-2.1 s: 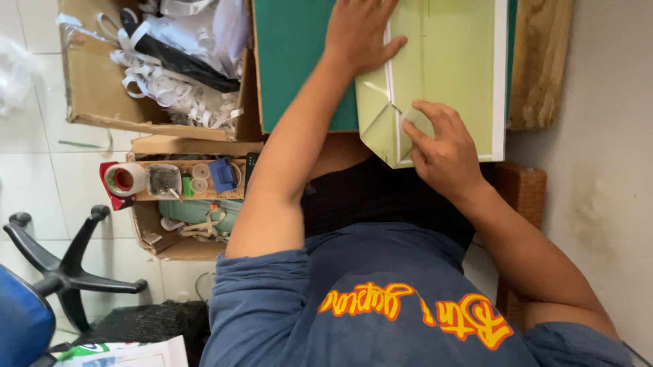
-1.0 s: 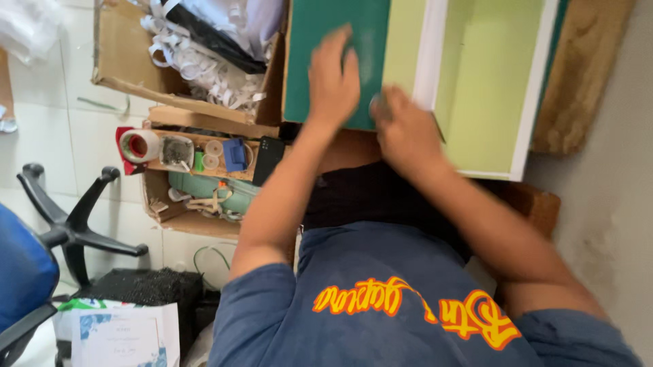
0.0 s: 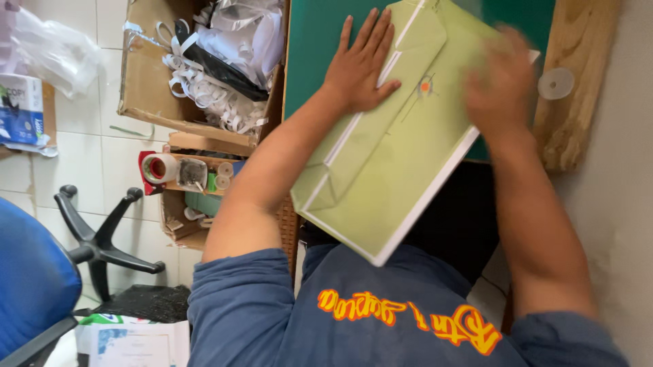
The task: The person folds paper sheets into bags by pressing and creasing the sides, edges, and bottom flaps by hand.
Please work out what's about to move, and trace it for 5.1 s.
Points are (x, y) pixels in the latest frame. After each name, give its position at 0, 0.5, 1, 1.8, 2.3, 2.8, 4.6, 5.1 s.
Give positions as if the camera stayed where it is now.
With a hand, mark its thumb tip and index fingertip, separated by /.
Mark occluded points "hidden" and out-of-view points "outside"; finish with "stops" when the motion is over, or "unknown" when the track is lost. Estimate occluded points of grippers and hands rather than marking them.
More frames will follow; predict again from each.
light green paper bag: (408, 127) (413, 136) (391, 145) (374, 143) (352, 129) (351, 130) (349, 128) (356, 122)
round translucent plastic lid: (556, 84) (556, 84) (556, 84) (556, 84) (498, 124) (420, 15) (424, 33) (459, 110)
left hand: (396, 79)/(381, 22) (399, 74)/(392, 28) (397, 72)/(388, 8) (395, 47)/(390, 21) (404, 58)/(413, 15) (407, 66)/outside (403, 60)/(388, 10) unknown
right hand: (468, 73)/(484, 43) (407, 42)/(434, 9) (396, 101)/(396, 45) (476, 124)/(480, 88) (499, 142)/(496, 128) (415, 53)/(410, 44) (415, 60)/(407, 53) (442, 127)/(438, 118)

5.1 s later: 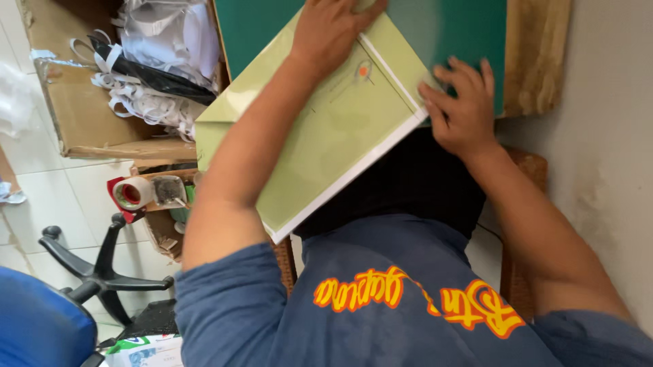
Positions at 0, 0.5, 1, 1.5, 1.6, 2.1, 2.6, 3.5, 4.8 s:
light green paper bag: (333, 114) (339, 107) (347, 99) (373, 115) (383, 109) (393, 112) (406, 114) (393, 102) (325, 34)
round translucent plastic lid: (442, 81) (529, 62) (547, 50) (547, 50) (547, 50) (547, 50) (547, 50) (547, 50) outside
right hand: (427, 101)/(421, 91) (517, 80)/(519, 63) (392, 61)/(426, 15) (382, 67)/(376, 13) (373, 55)/outside (371, 54)/outside (380, 56)/outside (388, 42)/outside (426, 13)/(422, 2)

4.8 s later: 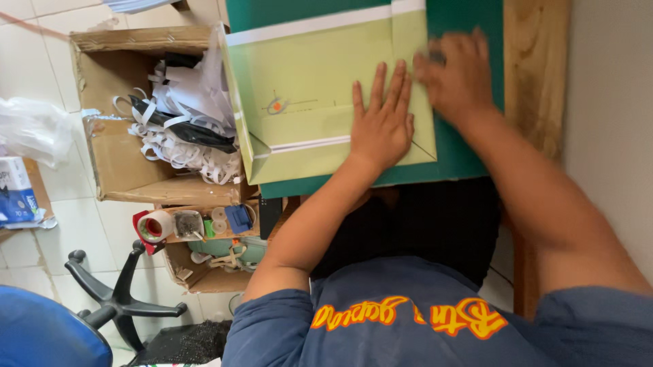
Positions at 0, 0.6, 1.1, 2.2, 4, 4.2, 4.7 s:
round translucent plastic lid: (433, 55) (421, 124) hidden hidden (533, 193) (535, 187) (527, 176)
left hand: (410, 116)/(406, 73) (405, 111)/(402, 74) (416, 125)/(412, 83) (414, 111)/(409, 69) outside (532, 134)/(527, 104) outside
right hand: (422, 73)/(419, 65) (423, 142)/(419, 138) (408, 22)/(414, 24) (431, 67)/(431, 65) (484, 150)/(486, 138) (488, 143)/(493, 130) (497, 125)/(501, 113)

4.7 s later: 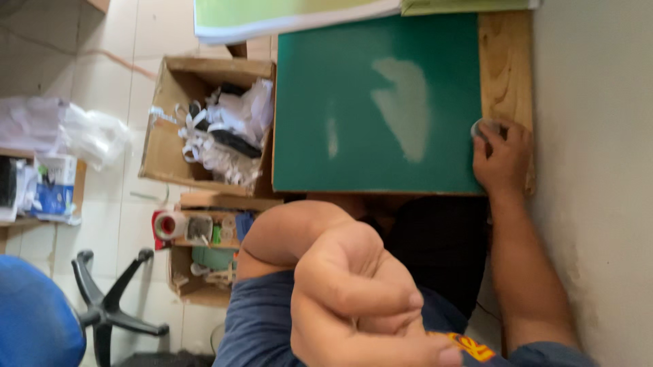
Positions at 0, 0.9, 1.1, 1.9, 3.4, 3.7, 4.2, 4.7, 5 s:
left hand: (418, 318)/(451, 337) (390, 278)/(411, 277) (404, 154)/(402, 151) (410, 156)/(410, 141) (416, 172)/(415, 168) (410, 171)/(414, 161) (404, 162)/(414, 146) (412, 165)/(414, 158) (414, 172)/(418, 167)
right hand: (477, 140)/(481, 131) (485, 138)/(488, 127) (485, 139)/(487, 127) (415, 178)/(414, 174) (402, 196)/(410, 188) (416, 179)/(420, 181) (421, 167)/(413, 140) (422, 163)/(412, 147) (419, 158)/(414, 149)

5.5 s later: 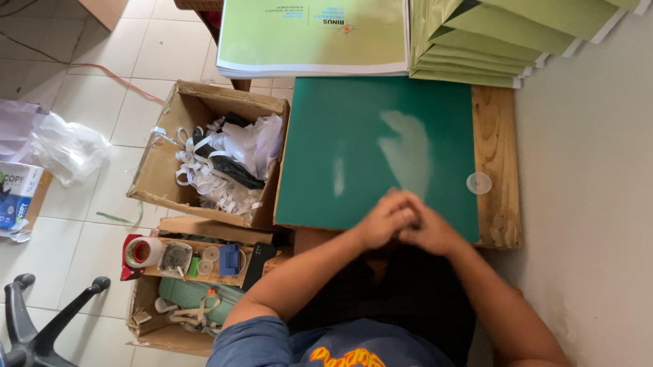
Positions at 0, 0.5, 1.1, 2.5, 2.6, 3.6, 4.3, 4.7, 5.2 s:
left hand: (412, 216)/(419, 210) (410, 201)/(436, 199) (368, 195)/(377, 198) (408, 199)/(409, 179) stops
right hand: (401, 228)/(399, 194) (397, 227)/(391, 228) (435, 199)/(425, 193) (409, 200)/(404, 190) stops

